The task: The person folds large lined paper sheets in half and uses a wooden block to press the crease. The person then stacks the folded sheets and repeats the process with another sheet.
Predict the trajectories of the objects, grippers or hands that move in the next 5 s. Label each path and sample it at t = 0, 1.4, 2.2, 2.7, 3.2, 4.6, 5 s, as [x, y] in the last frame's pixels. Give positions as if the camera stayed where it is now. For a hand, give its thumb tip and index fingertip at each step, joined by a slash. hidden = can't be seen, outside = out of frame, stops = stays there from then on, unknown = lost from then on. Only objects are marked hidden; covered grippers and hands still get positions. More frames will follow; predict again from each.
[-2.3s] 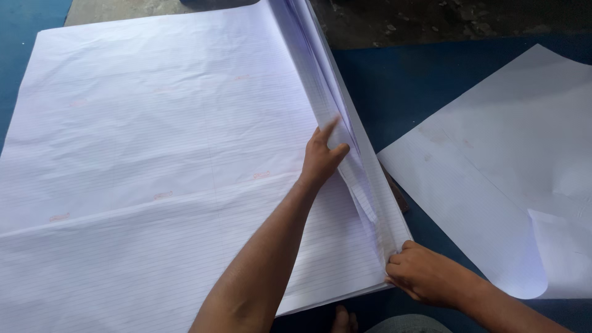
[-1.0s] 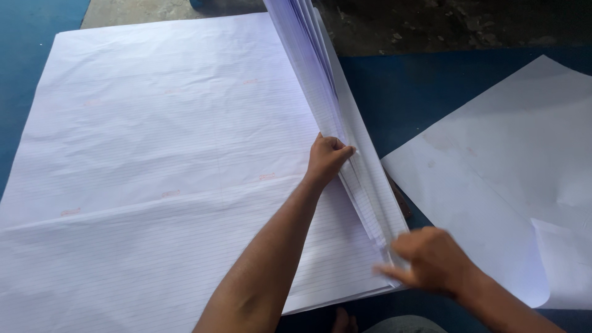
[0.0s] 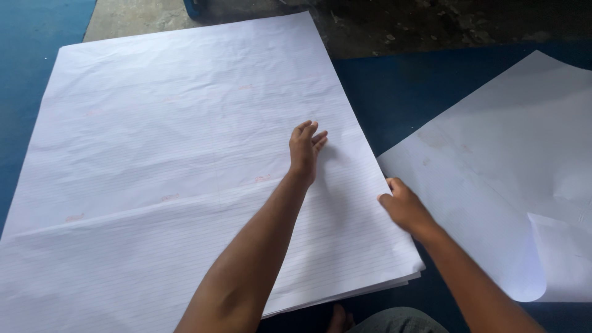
bunch of large lined paper sheets: [204, 171] [204, 191] [214, 179] [215, 163] [217, 154] [223, 162] [220, 146]
left hand: [314, 124]/[310, 124] [227, 290]/[247, 279] outside [9, 259]/[16, 257] [47, 224]/[15, 216] [42, 191]/[37, 191] [41, 122]/[41, 122]
right hand: [378, 196]/[383, 186] [379, 182]/[385, 163] [384, 207]/[388, 202] [369, 164]/[379, 157] [353, 154]/[371, 144] [354, 125]/[362, 120] [331, 68]/[349, 62]

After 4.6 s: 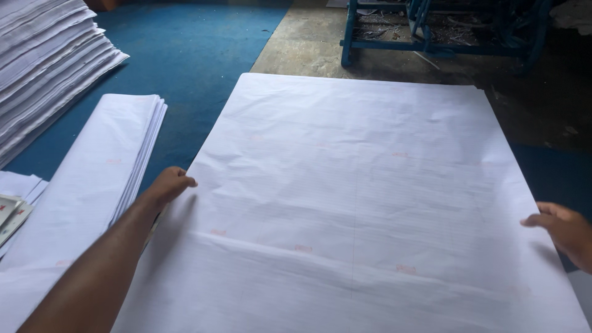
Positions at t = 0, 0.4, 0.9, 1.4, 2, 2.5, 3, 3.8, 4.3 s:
bunch of large lined paper sheets: [352, 213] [356, 197] [360, 199] [365, 193] [430, 91] outside outside [438, 33] [378, 175]
left hand: [196, 184]/[191, 180] [219, 128]/[217, 126] [244, 116]/[235, 118] [230, 67]/[227, 74] outside outside outside outside [187, 32]/[180, 37]
right hand: [526, 226]/[535, 221] [517, 149]/[544, 149] [508, 138]/[526, 152] [560, 84]/[582, 103] outside outside outside outside outside

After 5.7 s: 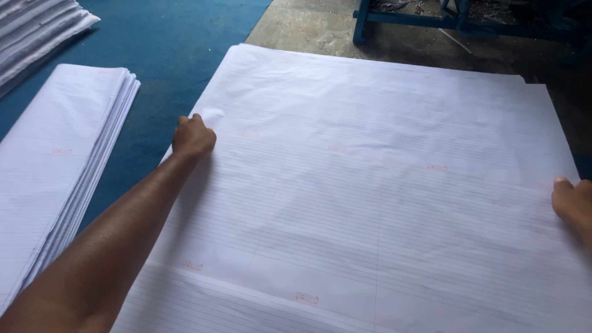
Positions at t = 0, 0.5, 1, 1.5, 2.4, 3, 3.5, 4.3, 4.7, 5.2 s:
bunch of large lined paper sheets: [370, 222] [364, 216] [355, 224] [376, 224] [381, 254] [335, 244] [319, 245] [319, 234] [319, 237] [313, 237]
left hand: [207, 130]/[194, 123] [185, 154]/[181, 148] [144, 224]/[143, 222] [176, 221]/[173, 223] [211, 225]/[207, 217] [234, 226]/[231, 226] [234, 233]/[228, 226] [225, 223]/[218, 217] [224, 225]/[220, 220] [212, 229]/[210, 226]
right hand: [562, 199]/[556, 231] [561, 231]/[556, 242] [572, 306]/[558, 318] outside [325, 260]/[333, 266] [234, 267]/[242, 280] [212, 257]/[226, 263] [396, 263]/[426, 230] [399, 272]/[420, 232] [395, 273]/[413, 230]

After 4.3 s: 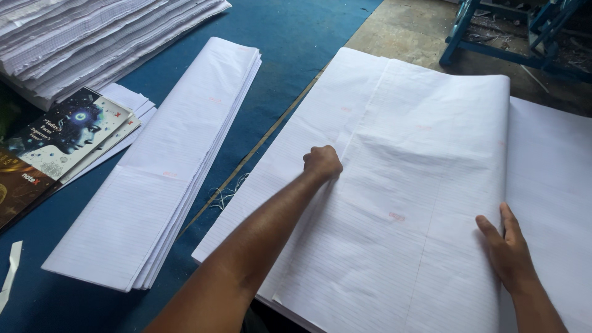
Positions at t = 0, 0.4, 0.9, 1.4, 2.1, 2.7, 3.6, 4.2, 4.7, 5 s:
bunch of large lined paper sheets: [412, 190] [410, 192] [408, 190] [405, 188] [403, 190] [399, 190] [391, 193] [387, 190] [389, 189] [396, 192]
left hand: [335, 166]/[328, 162] [330, 169]/[326, 165] [327, 167]/[324, 165] [327, 169]/[325, 169] [325, 169]/[322, 167] [325, 168]/[327, 158] [350, 194]/[341, 167] [349, 193]/[343, 163] [349, 191]/[346, 157] [353, 195]/[355, 165]
right hand: [478, 219]/[504, 208] [479, 226]/[499, 206] [474, 226]/[493, 205] [484, 221]/[494, 207] [477, 224]/[504, 210] [469, 224]/[498, 211] outside outside outside outside

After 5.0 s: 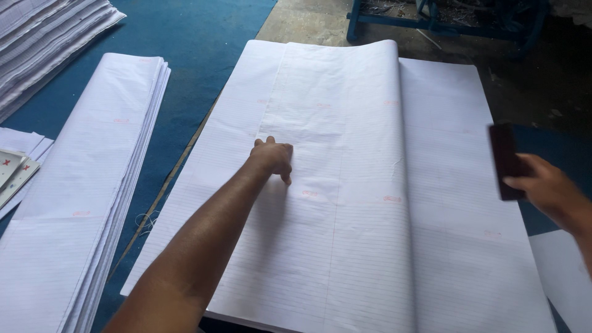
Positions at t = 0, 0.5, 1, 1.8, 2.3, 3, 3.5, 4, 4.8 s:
bunch of large lined paper sheets: [328, 171] [334, 171] [335, 165] [332, 144] [333, 146] [336, 154] [334, 155] [338, 144] [338, 132]
dark wooden block: [506, 162] [423, 135] [399, 170] [403, 111] [389, 120] [407, 135] [411, 141] [410, 103] [413, 74]
left hand: [289, 184]/[288, 155] [304, 184]/[299, 147] [303, 184]/[304, 136] [301, 181]/[300, 133] [304, 181]/[301, 135] [301, 184]/[306, 138] [305, 176]/[319, 128] stops
right hand: [506, 181]/[514, 164] [433, 143]/[424, 125] [409, 177]/[397, 162] [406, 119]/[402, 105] [388, 131]/[403, 124] [408, 142]/[418, 132] [414, 148]/[410, 134] [411, 111]/[412, 98] [412, 81]/[417, 69]

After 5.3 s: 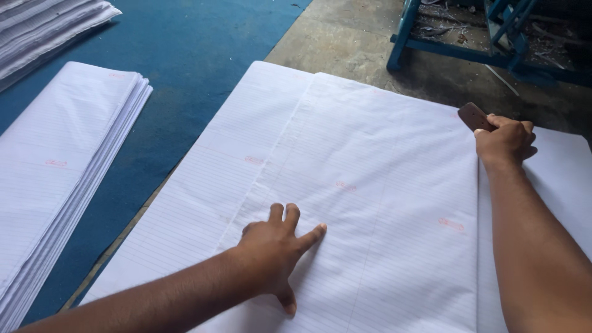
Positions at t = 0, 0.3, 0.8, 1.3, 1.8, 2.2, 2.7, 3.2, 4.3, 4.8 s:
bunch of large lined paper sheets: [356, 240] [354, 242] [358, 258] [350, 262] [345, 264] [347, 261] [348, 270] [344, 275] [335, 286] [333, 286]
dark wooden block: [481, 121] [485, 121] [480, 167] [464, 248] outside outside outside outside outside outside
left hand: [287, 320]/[324, 228] [287, 326]/[324, 232] [296, 317]/[331, 227] [304, 298]/[332, 216] [308, 290]/[331, 212] [310, 286]/[326, 208] [316, 285]/[308, 232] [316, 283]/[305, 249] outside/[301, 243] outside/[300, 243]
right hand: [478, 136]/[487, 121] [480, 134]/[492, 121] [484, 181]/[488, 159] [471, 265]/[467, 238] outside outside outside outside outside outside

